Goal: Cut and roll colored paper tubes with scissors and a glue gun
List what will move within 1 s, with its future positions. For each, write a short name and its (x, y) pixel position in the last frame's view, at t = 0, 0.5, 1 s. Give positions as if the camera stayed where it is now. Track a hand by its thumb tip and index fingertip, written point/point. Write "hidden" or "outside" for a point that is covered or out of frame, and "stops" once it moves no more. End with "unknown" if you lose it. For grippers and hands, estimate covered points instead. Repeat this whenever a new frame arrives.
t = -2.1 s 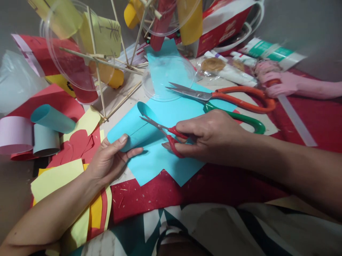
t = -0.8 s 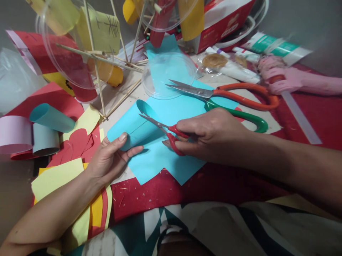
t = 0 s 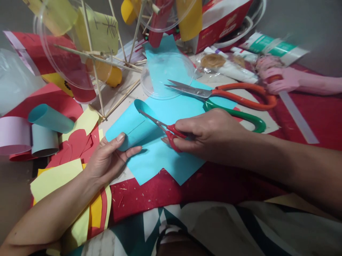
right hand: (169, 137)/(185, 142) (165, 142)/(189, 142) (167, 145)/(186, 147)

